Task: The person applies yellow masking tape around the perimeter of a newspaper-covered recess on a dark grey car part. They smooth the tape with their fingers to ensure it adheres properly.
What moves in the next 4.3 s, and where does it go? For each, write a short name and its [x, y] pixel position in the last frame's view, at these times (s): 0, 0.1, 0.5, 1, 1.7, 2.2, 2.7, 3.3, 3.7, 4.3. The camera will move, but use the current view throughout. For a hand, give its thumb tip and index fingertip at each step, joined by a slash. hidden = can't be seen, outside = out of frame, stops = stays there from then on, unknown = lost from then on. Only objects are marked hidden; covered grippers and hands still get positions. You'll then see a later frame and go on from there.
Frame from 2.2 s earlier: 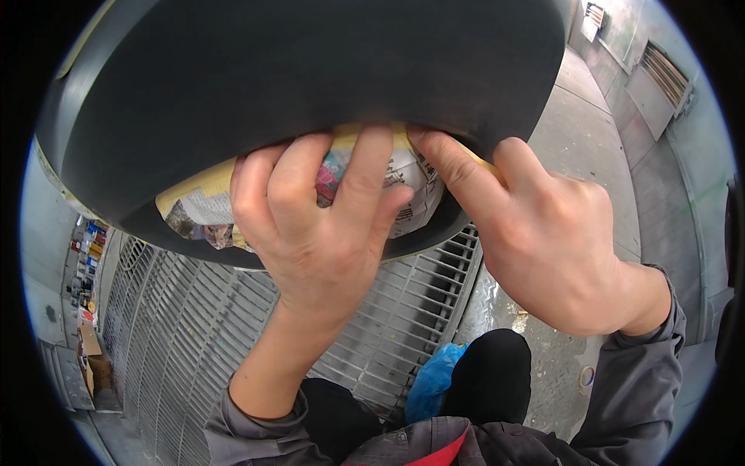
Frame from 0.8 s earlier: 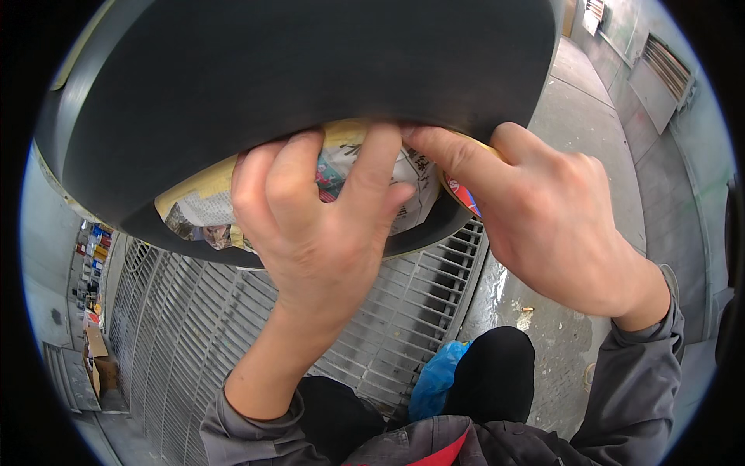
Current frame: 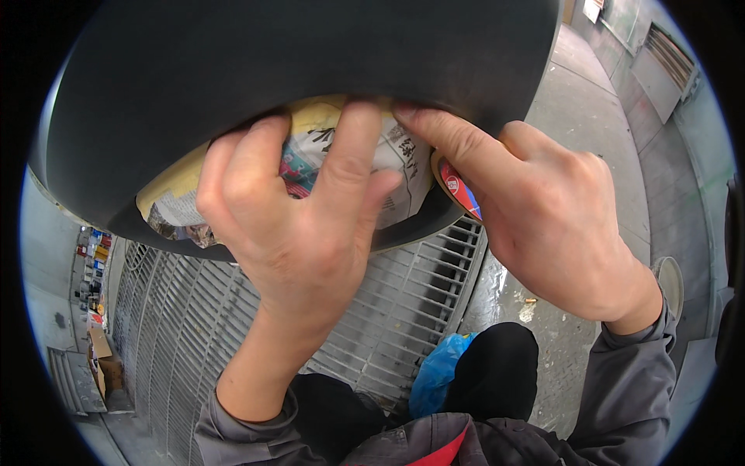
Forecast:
left hand: [389, 169]/[354, 105] [391, 169]/[356, 105] [393, 169]/[354, 106] [399, 168]/[366, 109] [352, 142]/[309, 95] [266, 156]/[234, 122] [345, 153]/[282, 106] [362, 168]/[361, 108] [399, 164]/[377, 102] [394, 172]/[371, 108]
right hand: [491, 176]/[417, 113] [489, 176]/[414, 113] [503, 178]/[423, 118] [482, 177]/[419, 119] [488, 155]/[429, 106] [475, 147]/[425, 102] [478, 150]/[425, 99] [468, 150]/[424, 110] [476, 163]/[440, 121] [484, 193]/[434, 128]

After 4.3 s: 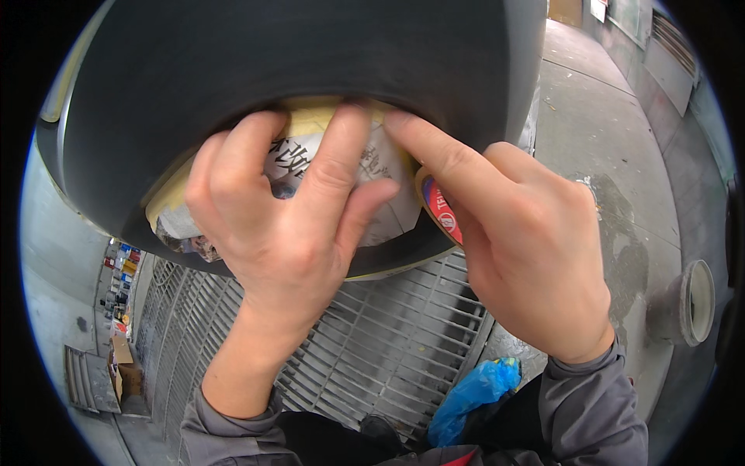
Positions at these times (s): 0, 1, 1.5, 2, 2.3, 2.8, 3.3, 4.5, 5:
roll of yellow masking tape: [442, 207] [427, 194] [417, 179] [423, 226] [422, 226] [416, 212] [412, 211] [427, 233] [452, 228]
left hand: [376, 180]/[341, 113] [376, 172]/[355, 111] [381, 188]/[364, 127] [355, 174]/[353, 122] [351, 174]/[357, 121] [357, 176]/[358, 120] [375, 175]/[359, 121] [286, 175]/[273, 128] [180, 176]/[182, 119]
right hand: [480, 197]/[407, 126] [456, 182]/[412, 130] [447, 189]/[416, 142] [447, 229]/[402, 147] [445, 225]/[406, 143] [444, 220]/[405, 138] [441, 218]/[405, 142] [437, 206]/[412, 153] [449, 189]/[423, 133]

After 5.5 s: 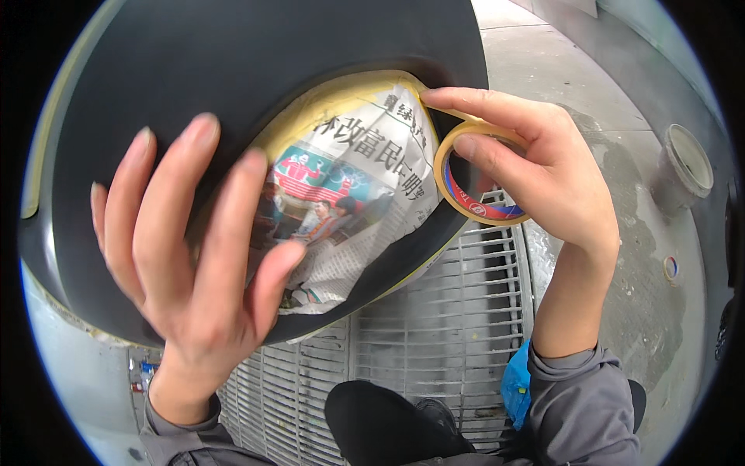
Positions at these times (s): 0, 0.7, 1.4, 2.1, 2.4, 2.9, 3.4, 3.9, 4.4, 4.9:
roll of yellow masking tape: [485, 174] [454, 171] [470, 186] [450, 198] [456, 200] [443, 197] [443, 198] [462, 201] [450, 223] [443, 225]
left hand: [270, 232]/[238, 163] [373, 147]/[341, 88] [388, 149]/[359, 98] [380, 138]/[360, 91] [375, 138]/[363, 90] [373, 140]/[366, 94] [354, 132]/[359, 93] [390, 156]/[373, 110] [386, 154]/[376, 103] [384, 151]/[377, 98]
right hand: [461, 144]/[429, 103] [440, 141]/[418, 107] [464, 161]/[438, 121] [457, 187]/[420, 129] [458, 180]/[420, 134] [451, 180]/[421, 138] [449, 180]/[419, 135] [452, 166]/[431, 133] [444, 209]/[421, 165] [449, 212]/[423, 164]

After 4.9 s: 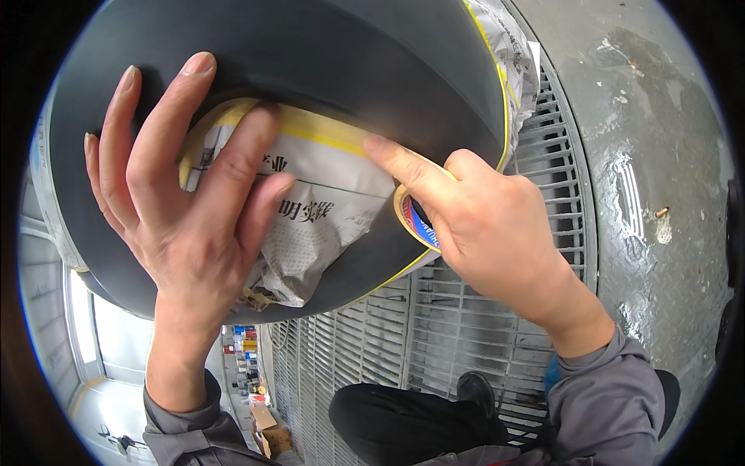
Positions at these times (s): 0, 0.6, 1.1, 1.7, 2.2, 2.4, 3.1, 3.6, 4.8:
roll of yellow masking tape: [419, 218] [422, 217] [421, 218] [414, 222] [414, 225] [414, 221] [428, 215] [431, 209] [405, 233]
left hand: [279, 169]/[257, 113] [290, 167]/[276, 126] [309, 174]/[295, 137] [329, 184]/[320, 147] [363, 183]/[341, 155] [276, 149]/[265, 124] [226, 162]/[196, 135] [330, 175]/[326, 139] [371, 225]/[347, 155]
right hand: [435, 196]/[376, 147] [428, 186]/[381, 150] [424, 191]/[389, 153] [418, 189]/[388, 152] [416, 183]/[392, 156] [418, 183]/[389, 151] [421, 174]/[399, 141] [428, 185]/[406, 148] [410, 218]/[385, 175]

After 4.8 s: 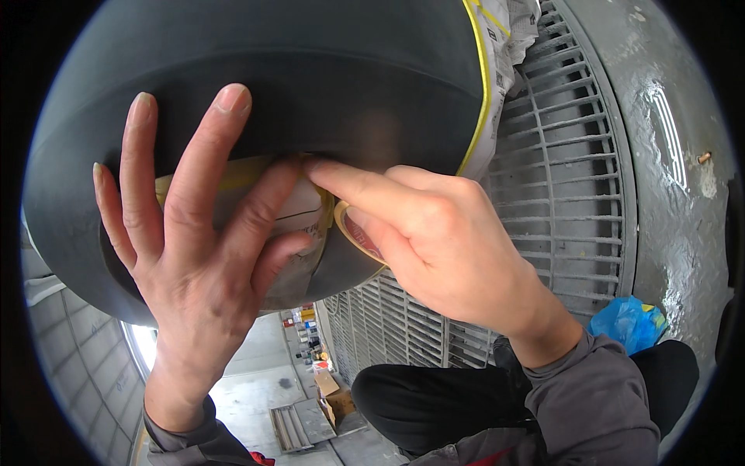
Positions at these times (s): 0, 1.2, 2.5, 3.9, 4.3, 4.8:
roll of yellow masking tape: [363, 232] [370, 232] [357, 234] [415, 198] [376, 186] [366, 215]
left hand: [312, 238]/[274, 163] [311, 223]/[276, 161] [318, 242]/[278, 169] [218, 184]/[231, 161] [281, 159]/[302, 137] [262, 184]/[281, 145]
right hand: [371, 210]/[323, 170] [368, 206]/[327, 163] [342, 207]/[350, 170] [357, 145]/[385, 135] [342, 144]/[360, 132] [342, 185]/[354, 160]

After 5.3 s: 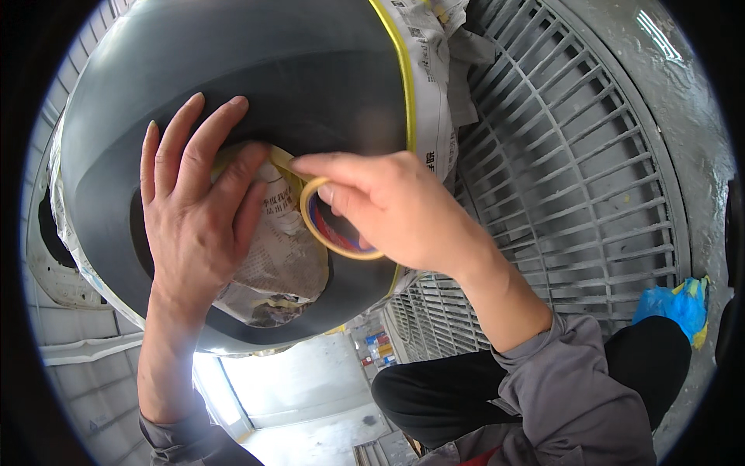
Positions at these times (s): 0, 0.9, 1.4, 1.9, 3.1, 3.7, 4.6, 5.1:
roll of yellow masking tape: [343, 218] [339, 234] [339, 233] [341, 230] [352, 251] [346, 253] stops
left hand: [242, 179]/[249, 148] [246, 173]/[251, 149] [257, 176]/[261, 157] [262, 185]/[262, 162] [267, 179]/[268, 164] [281, 203]/[285, 181] [297, 221]/[295, 197] [278, 197]/[279, 173]
right hand: [327, 189]/[301, 158] [321, 202]/[296, 170] [321, 198]/[297, 170] [321, 197]/[298, 169] [343, 228]/[319, 190] [340, 229]/[317, 191] stops

